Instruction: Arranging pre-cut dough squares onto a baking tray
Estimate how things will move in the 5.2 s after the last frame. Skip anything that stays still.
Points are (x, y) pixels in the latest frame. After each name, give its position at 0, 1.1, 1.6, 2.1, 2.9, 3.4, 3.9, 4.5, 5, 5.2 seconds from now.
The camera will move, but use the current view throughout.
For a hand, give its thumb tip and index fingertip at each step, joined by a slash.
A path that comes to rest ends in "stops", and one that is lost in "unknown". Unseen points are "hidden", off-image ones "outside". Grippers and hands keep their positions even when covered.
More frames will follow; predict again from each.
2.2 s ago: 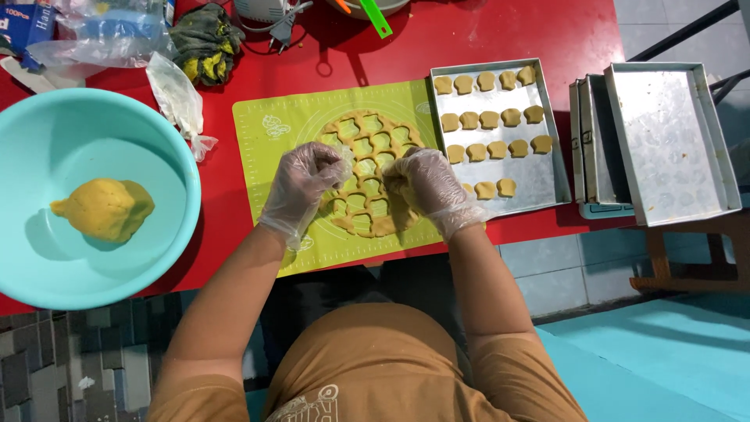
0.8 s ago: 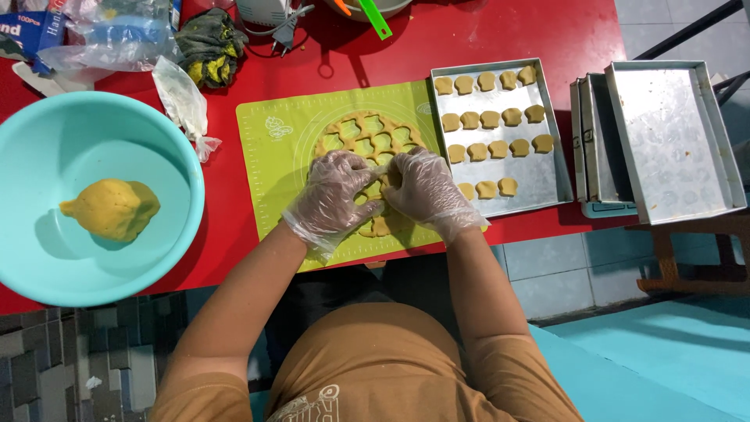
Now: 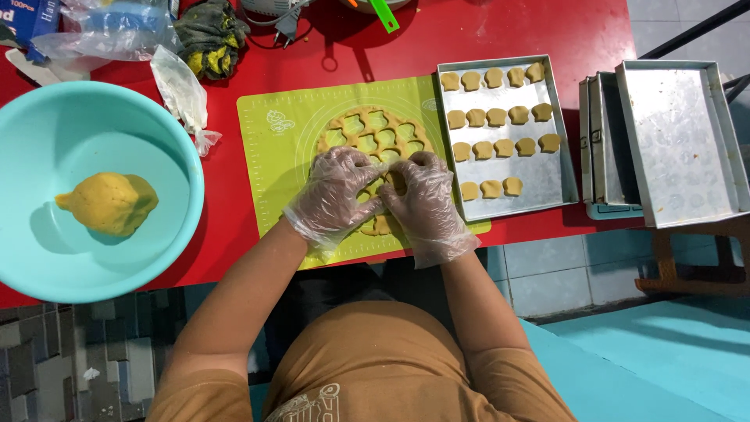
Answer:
small metal cookie cutter: (395, 181) (388, 179) (377, 181) hidden hidden hidden hidden (353, 174) (339, 167) (339, 168)
left hand: (383, 204)/(381, 172) (372, 174)/(379, 170) (379, 181)/(377, 173) (386, 191)/(385, 175) (385, 194)/(387, 179) (388, 195)/(389, 182) (382, 190)/(383, 178) (360, 174)/(372, 170) (359, 157)/(376, 158) (356, 158)/(373, 161)
right hand: (386, 188)/(393, 172) (388, 176)/(396, 170) (362, 190)/(366, 166) (354, 187)/(357, 170) (355, 192)/(359, 175) (355, 196)/(361, 175) (356, 198)/(361, 171) (357, 190)/(372, 160) stops

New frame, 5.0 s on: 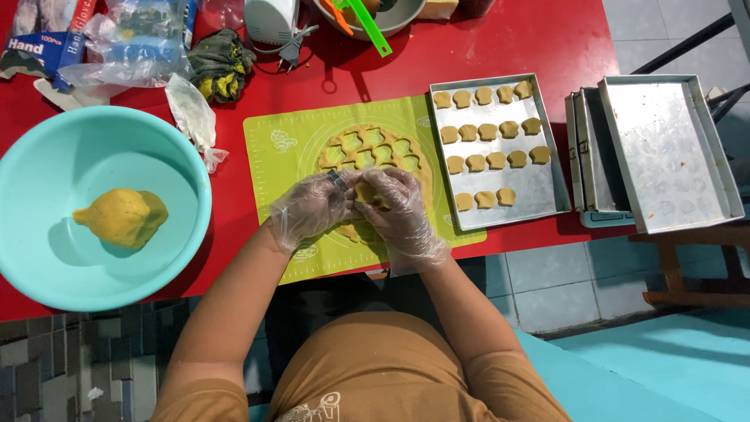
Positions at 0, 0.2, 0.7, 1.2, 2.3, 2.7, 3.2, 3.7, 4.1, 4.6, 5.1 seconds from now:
small metal cookie cutter: (336, 179) (336, 180) (336, 179) (335, 180) (336, 179) (336, 179) (335, 179) (336, 179) (335, 179) (329, 179) (348, 193)
small cut dough piece: (364, 191) (369, 193) (526, 181) (524, 193) stops
left hand: (354, 170)/(371, 170) (352, 171)/(368, 174) (347, 168)/(374, 168) (348, 169)/(374, 169) (347, 168)/(373, 169) (347, 168)/(373, 168) (348, 167)/(373, 168) (347, 168)/(373, 168) (346, 169)/(371, 169) (350, 165)/(357, 159) (360, 183)/(366, 179)
right hand: (357, 200)/(369, 172) (358, 203)/(370, 177) (519, 189)/(518, 169) (522, 201)/(516, 190) (530, 198)/(519, 188) (510, 209)/(507, 191) (510, 207)/(506, 190) (535, 203)/(522, 186) (537, 195)/(519, 187) (473, 194)/(474, 172) (351, 202)/(349, 190)

